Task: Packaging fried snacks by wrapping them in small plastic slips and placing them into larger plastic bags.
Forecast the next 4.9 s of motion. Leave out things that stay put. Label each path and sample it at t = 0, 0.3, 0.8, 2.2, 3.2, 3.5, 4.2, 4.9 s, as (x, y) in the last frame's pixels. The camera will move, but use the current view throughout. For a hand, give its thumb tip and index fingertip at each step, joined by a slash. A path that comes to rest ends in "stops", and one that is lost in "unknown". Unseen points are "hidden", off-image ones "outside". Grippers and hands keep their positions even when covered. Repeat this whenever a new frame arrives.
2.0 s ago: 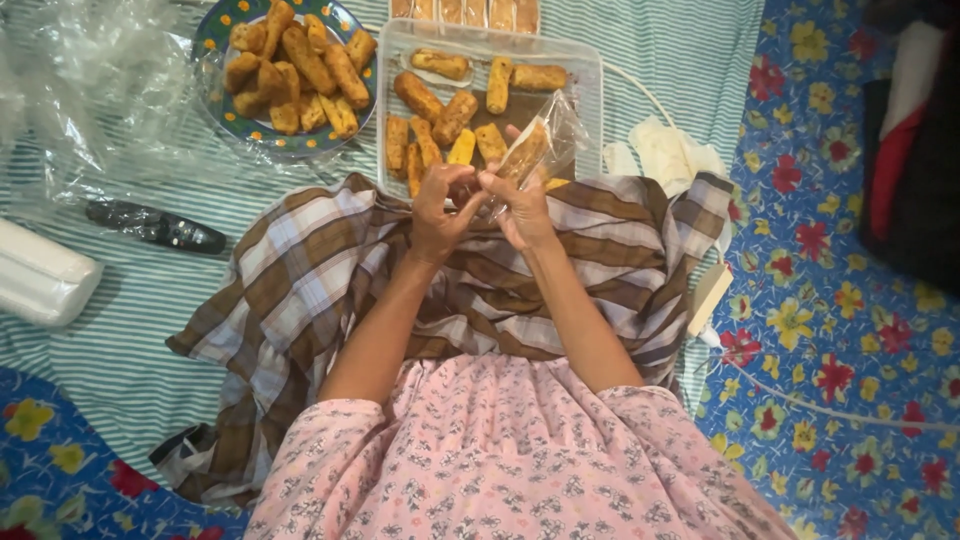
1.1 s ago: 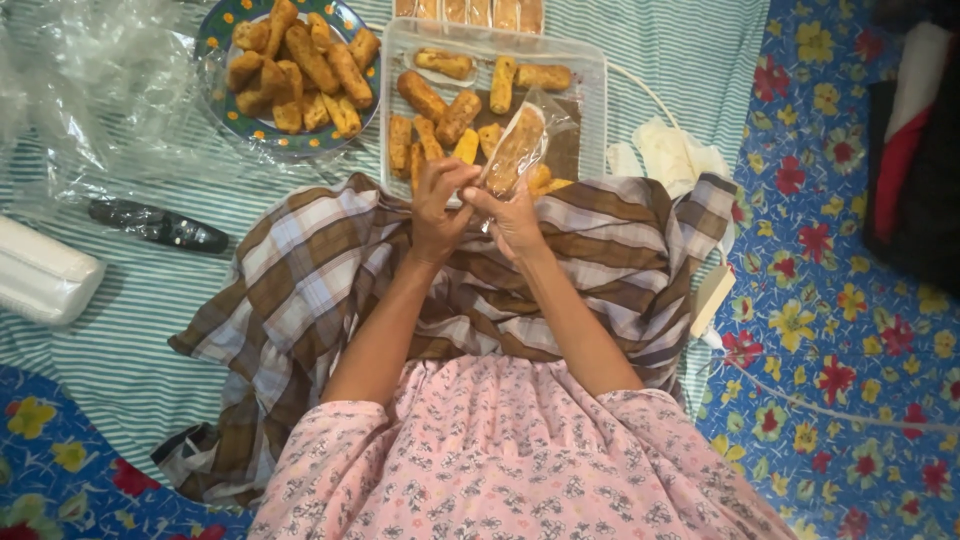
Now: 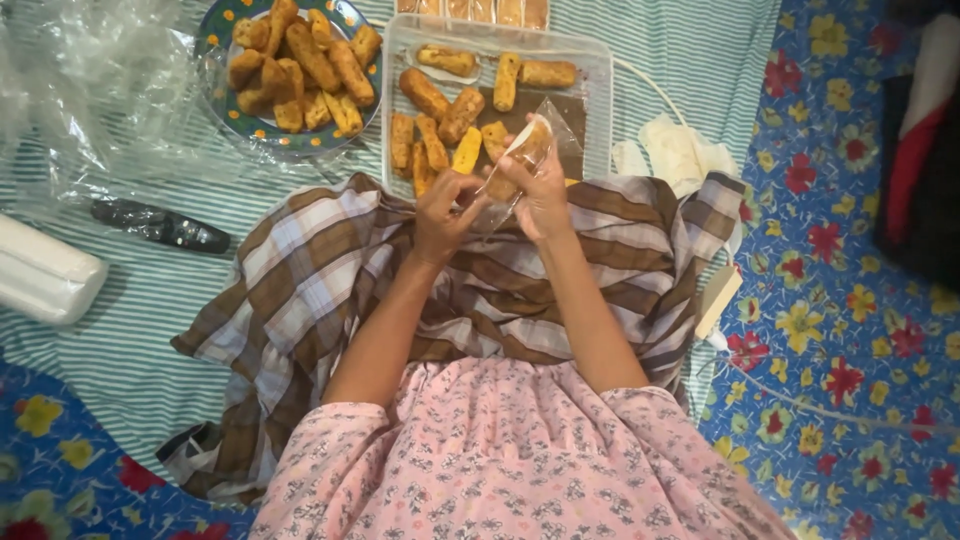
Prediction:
fried snack in clear plastic wrapper: (519, 158) (517, 156) (515, 155) (535, 149) (543, 152) (545, 162) (551, 220) (552, 252)
left hand: (492, 194)/(484, 184) (492, 195)/(482, 188) (485, 194)/(468, 204) (500, 187)/(509, 181) (536, 203)/(538, 169) (530, 208)/(529, 163) (536, 211)/(536, 175) (537, 216)/(532, 211)
right hand: (501, 161)/(533, 119) (486, 174)/(513, 136) (469, 188)/(502, 146) (567, 145)/(519, 147) (578, 157)/(530, 146) (579, 169)/(531, 153) (557, 237)/(537, 201) (583, 259)/(548, 222)

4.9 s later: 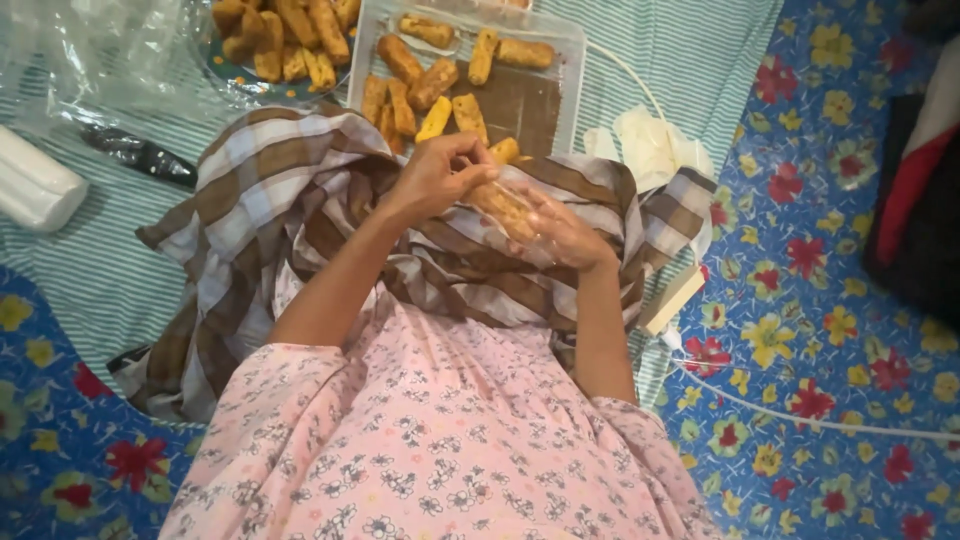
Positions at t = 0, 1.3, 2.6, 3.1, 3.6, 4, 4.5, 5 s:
fried snack in clear plastic wrapper: (502, 210) (450, 173) (477, 169) (477, 155) (471, 162) (473, 168) (459, 175) (461, 187)
left hand: (492, 174)/(488, 169) (420, 136)/(412, 146) (437, 149)/(433, 131) (463, 175)/(462, 92) (455, 184)/(463, 111) (461, 190)/(458, 139) (447, 194)/(439, 139) (455, 205)/(454, 157)
right hand: (527, 216)/(502, 181) (498, 155)/(505, 171) (514, 158)/(530, 175) (522, 149)/(535, 163) (514, 150)/(529, 162) (524, 147)/(527, 163) (529, 168)/(510, 180) (493, 197)/(483, 149)

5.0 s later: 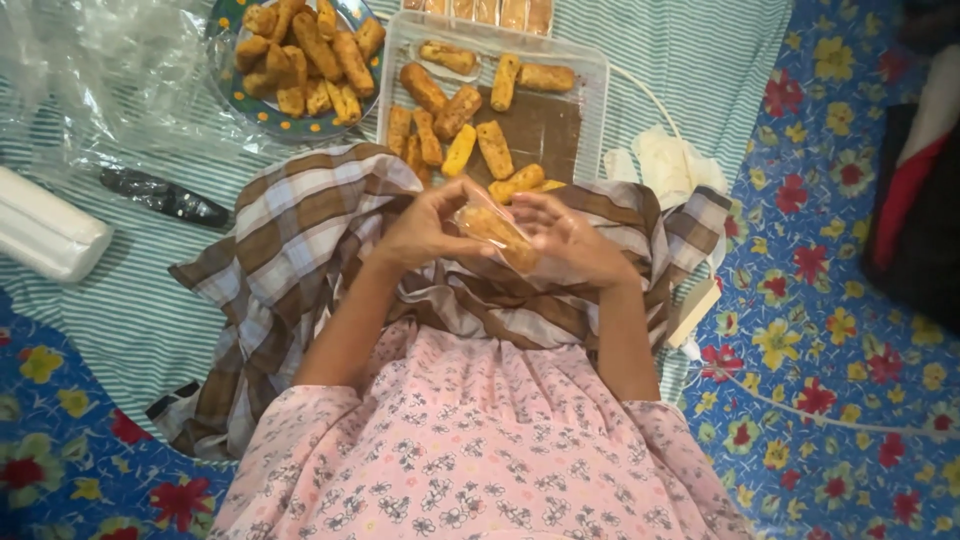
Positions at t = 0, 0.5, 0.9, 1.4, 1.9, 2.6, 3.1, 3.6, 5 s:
fried snack in clear plastic wrapper: (497, 235) (492, 220) (491, 221) (494, 231) (489, 236) (488, 230) (566, 136) (588, 132) (587, 140)
left hand: (493, 254)/(489, 206) (490, 242)/(492, 197) (488, 229)/(494, 188) (477, 210)/(476, 193) (472, 202)/(468, 204) (472, 196)/(473, 190) (466, 169)/(466, 161) (506, 172)/(519, 146) (537, 190)/(528, 154)
right hand: (530, 244)/(516, 195) (502, 260)/(489, 211) (496, 254)/(481, 215) (492, 254)/(479, 221) (489, 270)/(477, 232) (485, 264)/(477, 226) (570, 150)/(563, 123) (570, 187)/(591, 118) (546, 193)/(587, 133)

